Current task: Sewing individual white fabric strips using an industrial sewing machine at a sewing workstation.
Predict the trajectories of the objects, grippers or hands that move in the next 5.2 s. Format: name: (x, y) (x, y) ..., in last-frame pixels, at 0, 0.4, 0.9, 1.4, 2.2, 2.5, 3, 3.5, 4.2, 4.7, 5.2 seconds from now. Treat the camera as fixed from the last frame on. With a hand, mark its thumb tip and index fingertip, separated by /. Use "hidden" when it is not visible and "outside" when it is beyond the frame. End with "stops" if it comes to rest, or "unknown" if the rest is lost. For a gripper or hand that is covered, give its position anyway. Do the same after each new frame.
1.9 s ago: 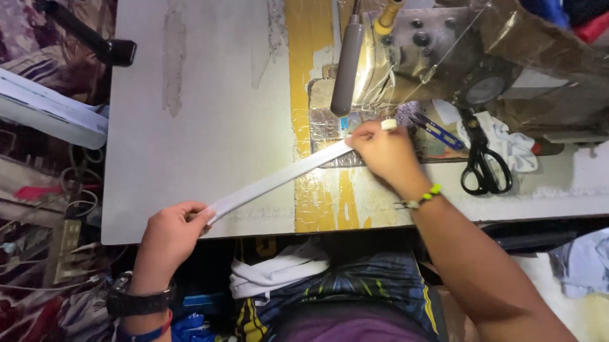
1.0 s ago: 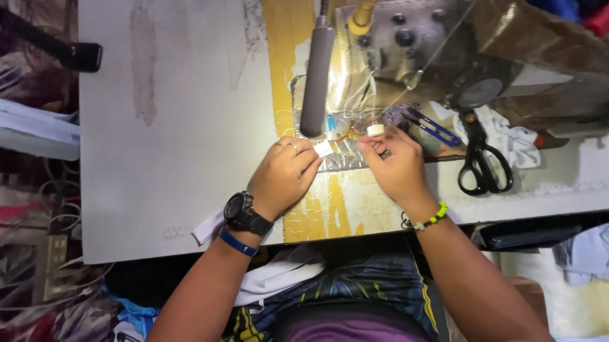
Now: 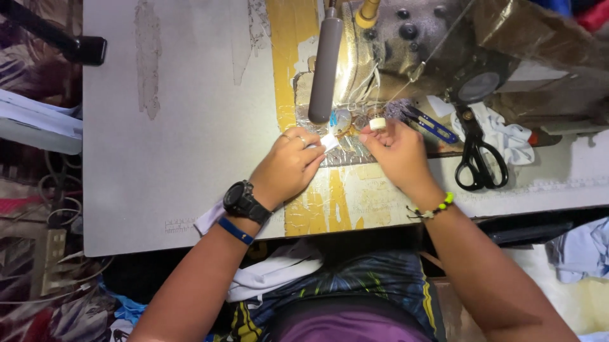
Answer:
white fabric strip: (262, 183) (274, 172) stops
left hand: (324, 153)/(325, 150) (337, 139)/(336, 134) (339, 136)/(329, 121) (334, 139)/(326, 122) (334, 140)/(330, 126) (333, 142)/(327, 126) (336, 142)/(329, 130) (330, 141)/(328, 138) (329, 150)/(329, 143) (330, 146)/(327, 151) (331, 145)/(325, 153)
right hand: (364, 142)/(366, 136) (346, 136)/(339, 136) (346, 135)/(340, 134) (343, 132)/(337, 133) (345, 135)/(338, 134) (343, 134)/(335, 131) (346, 135)/(337, 132) (349, 138)/(338, 136) (347, 138)/(338, 136) (532, 145)/(554, 123) (526, 158)/(546, 131)

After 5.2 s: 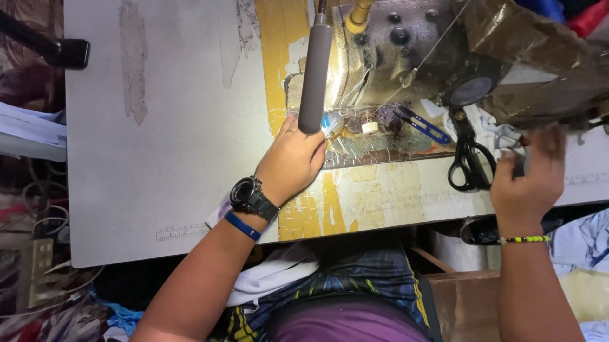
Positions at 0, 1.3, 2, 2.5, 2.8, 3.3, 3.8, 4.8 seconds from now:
white fabric strip: (264, 174) (260, 161) (258, 160) (271, 149) (267, 152) (256, 155) stops
blue thread snips: (424, 126) (424, 126) (424, 126) (422, 128) (415, 122) (305, 131) (341, 137) (437, 152)
left hand: (323, 144)/(317, 153) (326, 140)/(315, 145) (326, 142)/(317, 143) (308, 93)/(308, 94) (307, 96)/(306, 97) (291, 92)/(284, 81) (222, 109)/(170, 75) (262, 286)/(262, 274)
right hand: (517, 154)/(537, 127) (518, 159)/(542, 130) (508, 158)/(514, 136) (430, 145)/(433, 132) (422, 124)/(421, 124) (312, 120)/(297, 134) (375, 157)/(381, 158) (272, 289)/(271, 277)

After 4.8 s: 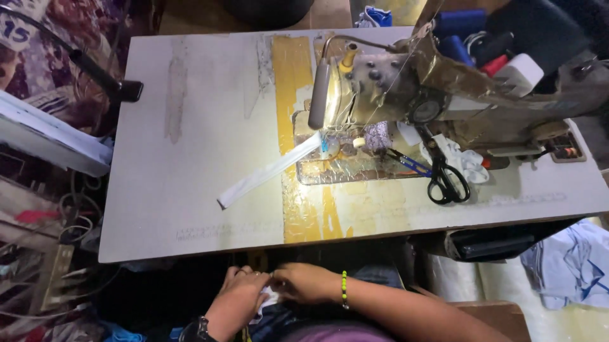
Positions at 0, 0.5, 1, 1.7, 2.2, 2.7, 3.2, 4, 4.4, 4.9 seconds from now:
white fabric strip: (269, 293) (316, 294) (329, 245) (338, 224) (356, 217) (356, 222) (353, 235) (281, 189) (275, 191) (275, 192)
left hand: (267, 296)/(267, 286) (256, 323)/(261, 321) (116, 220)/(126, 206) (337, 229)/(350, 204) (352, 210)/(357, 200) (359, 217)/(362, 204) (368, 244)/(356, 222) (238, 220)/(223, 215) (328, 165)/(322, 162) (330, 165)/(328, 167)
right hand: (277, 296)/(276, 286) (384, 293)/(391, 287) (538, 274)/(511, 261) (348, 254)/(340, 247) (369, 209)/(366, 201) (367, 207)/(366, 199) (369, 228)/(366, 229) (330, 152)/(338, 150) (341, 157)/(340, 153) (339, 196)/(338, 193)

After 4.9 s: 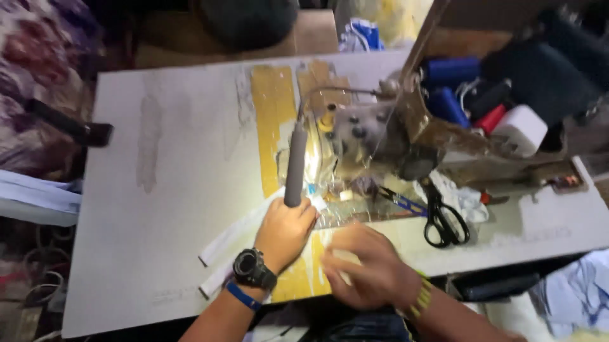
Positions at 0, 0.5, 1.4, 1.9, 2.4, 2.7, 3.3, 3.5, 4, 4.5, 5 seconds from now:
left hand: (317, 213)/(314, 214) (314, 216)/(312, 214) (314, 213)/(313, 208) (310, 207)/(311, 202) (311, 203)/(307, 200) (313, 203)/(310, 199) (311, 208)/(310, 202) (308, 212)/(308, 203) stops
right hand: (324, 270)/(323, 265) outside (324, 208)/(321, 206) (322, 198)/(318, 196) (320, 197)/(315, 199) (322, 197)/(314, 196) (323, 200)/(316, 199) (325, 201)/(316, 199) (327, 205)/(316, 200) stops

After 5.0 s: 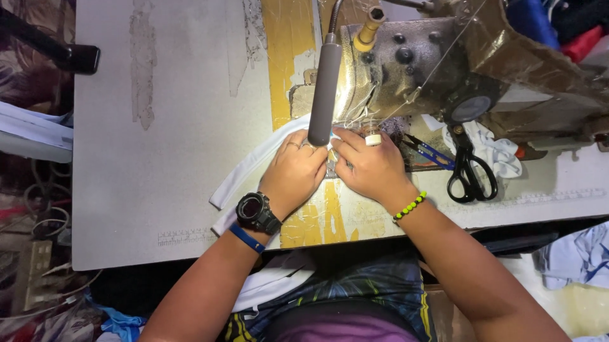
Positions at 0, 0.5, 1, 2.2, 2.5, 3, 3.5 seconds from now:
white fabric strip: (267, 184) (267, 184) (267, 183) (266, 168) (264, 170) stops
left hand: (325, 160)/(325, 153) (325, 160)/(325, 154) (324, 156)/(324, 154) (325, 141)/(323, 134) (323, 150)/(326, 140) (322, 149)/(325, 143) (319, 146)/(323, 145)
right hand: (343, 153)/(332, 144) (343, 154)/(331, 142) (524, 155)/(542, 136) (519, 172)/(540, 143) (511, 171)/(518, 147) (518, 175)/(531, 143) (519, 178)/(540, 147)

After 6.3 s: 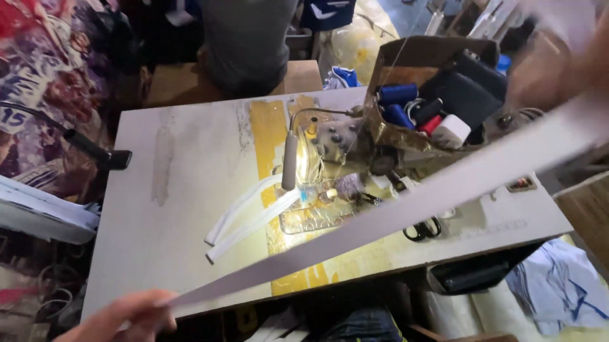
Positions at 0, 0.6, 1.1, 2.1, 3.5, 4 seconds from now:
white fabric strip: (381, 223) (273, 269) (250, 311) (336, 273) (265, 249) (259, 251)
left hand: (141, 327)/(158, 288) (74, 246)/(83, 241) (200, 212)/(186, 212) (328, 277)/(331, 259) (215, 290)/(207, 289) (309, 221)/(305, 219)
right hand: (488, 281)/(450, 253) (483, 332)/(454, 300) outside (345, 266)/(345, 258) (311, 211)/(318, 212) (320, 217)/(319, 213)

